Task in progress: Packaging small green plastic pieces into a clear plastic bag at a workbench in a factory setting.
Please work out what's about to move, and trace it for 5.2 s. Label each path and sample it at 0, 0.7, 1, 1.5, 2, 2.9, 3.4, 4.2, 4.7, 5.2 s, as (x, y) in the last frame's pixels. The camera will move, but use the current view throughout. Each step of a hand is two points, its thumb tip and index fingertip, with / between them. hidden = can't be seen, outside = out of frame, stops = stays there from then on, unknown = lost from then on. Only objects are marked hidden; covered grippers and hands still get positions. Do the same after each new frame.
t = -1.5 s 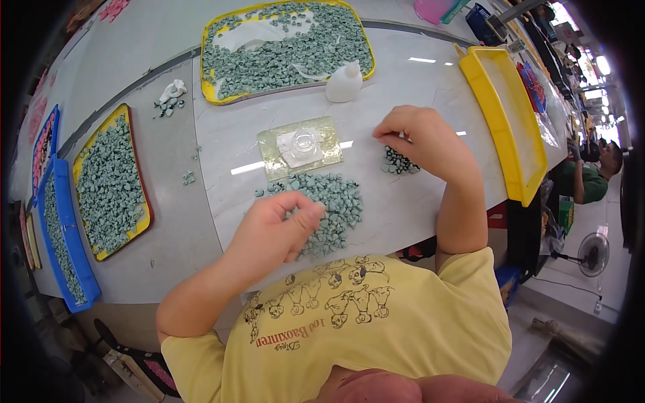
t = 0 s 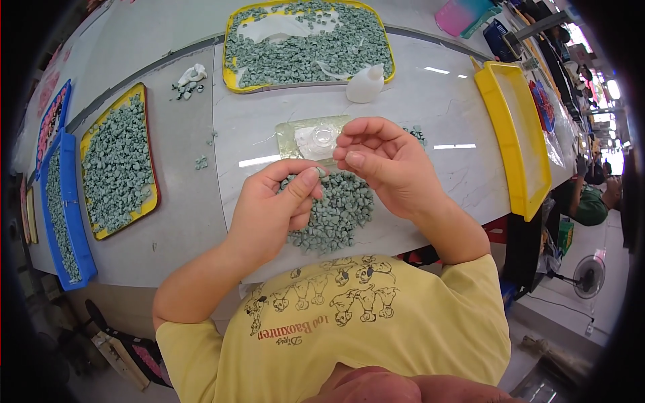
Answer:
small green plastic piece: (321, 172) (335, 174) (339, 173) (335, 173) (323, 173) (312, 177) (313, 182) (291, 160) (289, 156) (286, 167)
left hand: (310, 172)/(321, 170) (326, 172)/(335, 172) (329, 169)/(339, 173) (323, 171)/(334, 173) (311, 168)/(326, 174) (303, 176)/(317, 181) (302, 179)/(317, 180) (280, 160)/(292, 155) (278, 155)/(290, 151) (278, 164)/(286, 174)
right hand: (352, 159)/(346, 126) (366, 162)/(367, 134) (371, 162)/(375, 137) (367, 174)/(382, 148) (365, 165)/(353, 158) (327, 186)/(314, 168) (328, 189)/(318, 175) (363, 157)/(351, 146) (359, 159)/(347, 144) (339, 156)/(323, 138)

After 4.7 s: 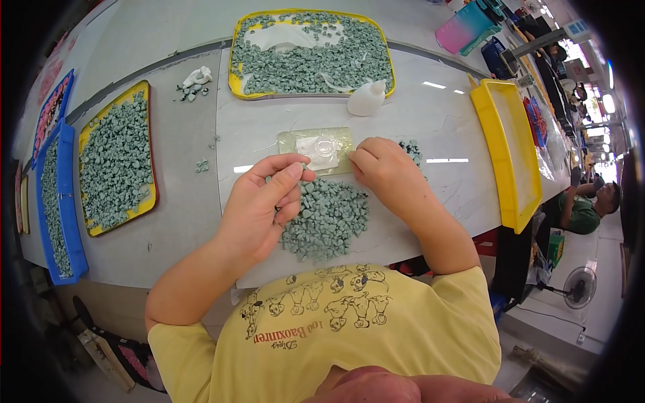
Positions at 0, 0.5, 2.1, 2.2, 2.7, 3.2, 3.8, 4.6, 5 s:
small green plastic piece: (304, 166) (301, 176) (292, 190) (290, 192) hidden hidden hidden hidden hidden
small green and black plastic piece: hidden (327, 149) (297, 191) (296, 192) hidden hidden hidden hidden hidden
small green and black plastic piece: hidden hidden hidden hidden hidden (357, 154) (310, 181) (314, 151) (304, 172)
left hand: (294, 165)/(304, 161) (293, 173)/(300, 182) (281, 181)/(282, 211) (277, 183)/(279, 211) (291, 184)/(293, 211) (288, 177)/(298, 176) (296, 188)/(307, 184) (272, 174)/(278, 175) (273, 175)/(275, 192)
right hand: (364, 172)/(354, 157) (347, 168)/(335, 151) (309, 207)/(298, 203) (304, 208)/(296, 201) (396, 142)/(391, 133) (366, 160)/(361, 147) (329, 194)/(318, 182) (327, 164)/(321, 154) (313, 182)/(314, 175)

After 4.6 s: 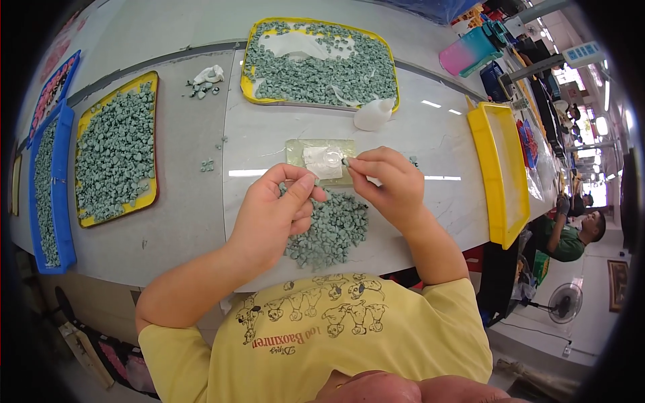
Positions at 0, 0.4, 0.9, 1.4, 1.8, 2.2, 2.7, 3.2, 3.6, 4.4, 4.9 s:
small green and black plastic piece: (345, 161) (337, 179) (323, 191) (324, 192) hidden hidden hidden hidden hidden hidden hidden
small green and black plastic piece: hidden hidden hidden hidden hidden (407, 156) (387, 156) (361, 157) (346, 158) (322, 197) (308, 202)
left hand: (308, 178)/(311, 180) (310, 179)/(310, 196) (312, 184)/(313, 201) (314, 188)/(304, 201) (336, 197)/(329, 212) (321, 177)/(328, 182) (314, 172)/(320, 169) (316, 172)/(319, 171) (294, 157)/(298, 180) (308, 175)/(304, 214) (296, 179)/(301, 218)
right hand: (354, 173)/(352, 164) (344, 189)/(347, 182) (336, 200)/(333, 195) (330, 205)/(329, 193) (406, 160)/(403, 151) (409, 161)/(409, 152) (371, 172)/(373, 163) (370, 171)/(369, 160) (362, 176)/(355, 161) (333, 212)/(332, 204) (318, 216)/(317, 210)

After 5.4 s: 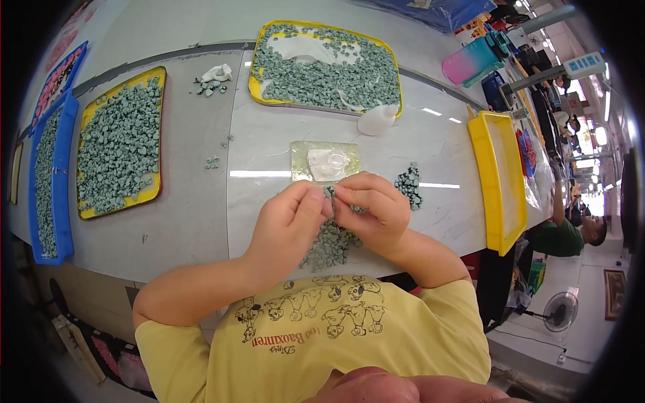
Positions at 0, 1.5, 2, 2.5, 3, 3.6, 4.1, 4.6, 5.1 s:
handful of green plastic pieces: hidden hidden hidden (271, 175) (241, 171) hidden hidden (305, 201) (302, 194)
small green plastic piece: hidden hidden hidden hidden hidden (319, 224) (348, 209) (323, 170) (318, 166)
left hand: (316, 186)/(321, 213) (314, 239)/(320, 233) (321, 240)/(324, 231) (278, 147)/(281, 156) (240, 146)/(243, 148) (304, 196)/(309, 206) (337, 207)/(347, 206) (315, 165)/(319, 175) (310, 158)/(313, 178)
right hand: (334, 200)/(336, 189) (366, 204)/(358, 193) (377, 201)/(370, 190) (339, 247)/(330, 242) (312, 257)/(307, 250) (329, 232)/(324, 224) (354, 214)/(359, 201) (373, 220)/(366, 198) (360, 228)/(352, 213)

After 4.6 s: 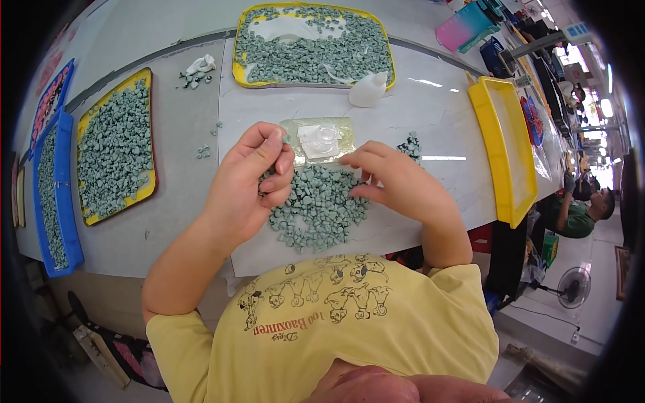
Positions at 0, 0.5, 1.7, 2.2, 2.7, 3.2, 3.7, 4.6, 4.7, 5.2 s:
handful of green plastic pieces: (268, 173) (266, 166) (286, 181) (290, 178) (294, 186) hidden hidden hidden hidden hidden
small green plastic piece: (285, 138) (280, 135) (304, 145) hidden hidden hidden hidden hidden hidden hidden
small green and black plastic piece: hidden hidden (360, 144) (358, 132) (353, 125) (333, 128) (331, 142) (321, 167) stops
left hand: (275, 133)/(282, 144) (271, 127)/(276, 148) (295, 143)/(300, 155) (301, 141)/(305, 149) (308, 154)/(312, 162) (305, 156)/(310, 168) (298, 151)/(299, 177) (307, 163)/(309, 184) (305, 166)/(308, 184) (315, 170)/(315, 184)
right hand: (358, 190)/(347, 166) (341, 200)/(329, 184) (369, 146)/(367, 132) (370, 140)/(366, 130) (365, 140)/(361, 127) (354, 149)/(342, 129) (337, 151)/(339, 145) (331, 178)/(328, 172) (329, 178)/(326, 169) (341, 175)/(336, 163)

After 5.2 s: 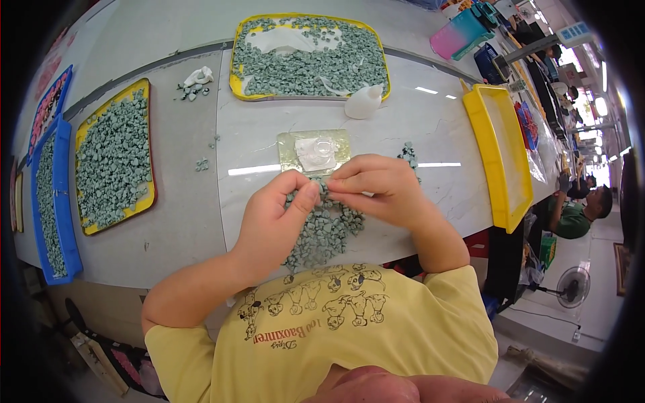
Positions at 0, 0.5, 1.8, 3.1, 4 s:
small green and black plastic piece: hidden (400, 155) (336, 151) (304, 185) hidden
left hand: (315, 190)/(315, 202) (307, 179)/(321, 183) (309, 181)/(320, 180) (289, 173)/(297, 201) (301, 186)/(303, 211)
right hand: (340, 193)/(336, 182) (409, 157)/(406, 149) (348, 167)/(343, 154) (315, 196)/(315, 189) (393, 164)/(389, 155)

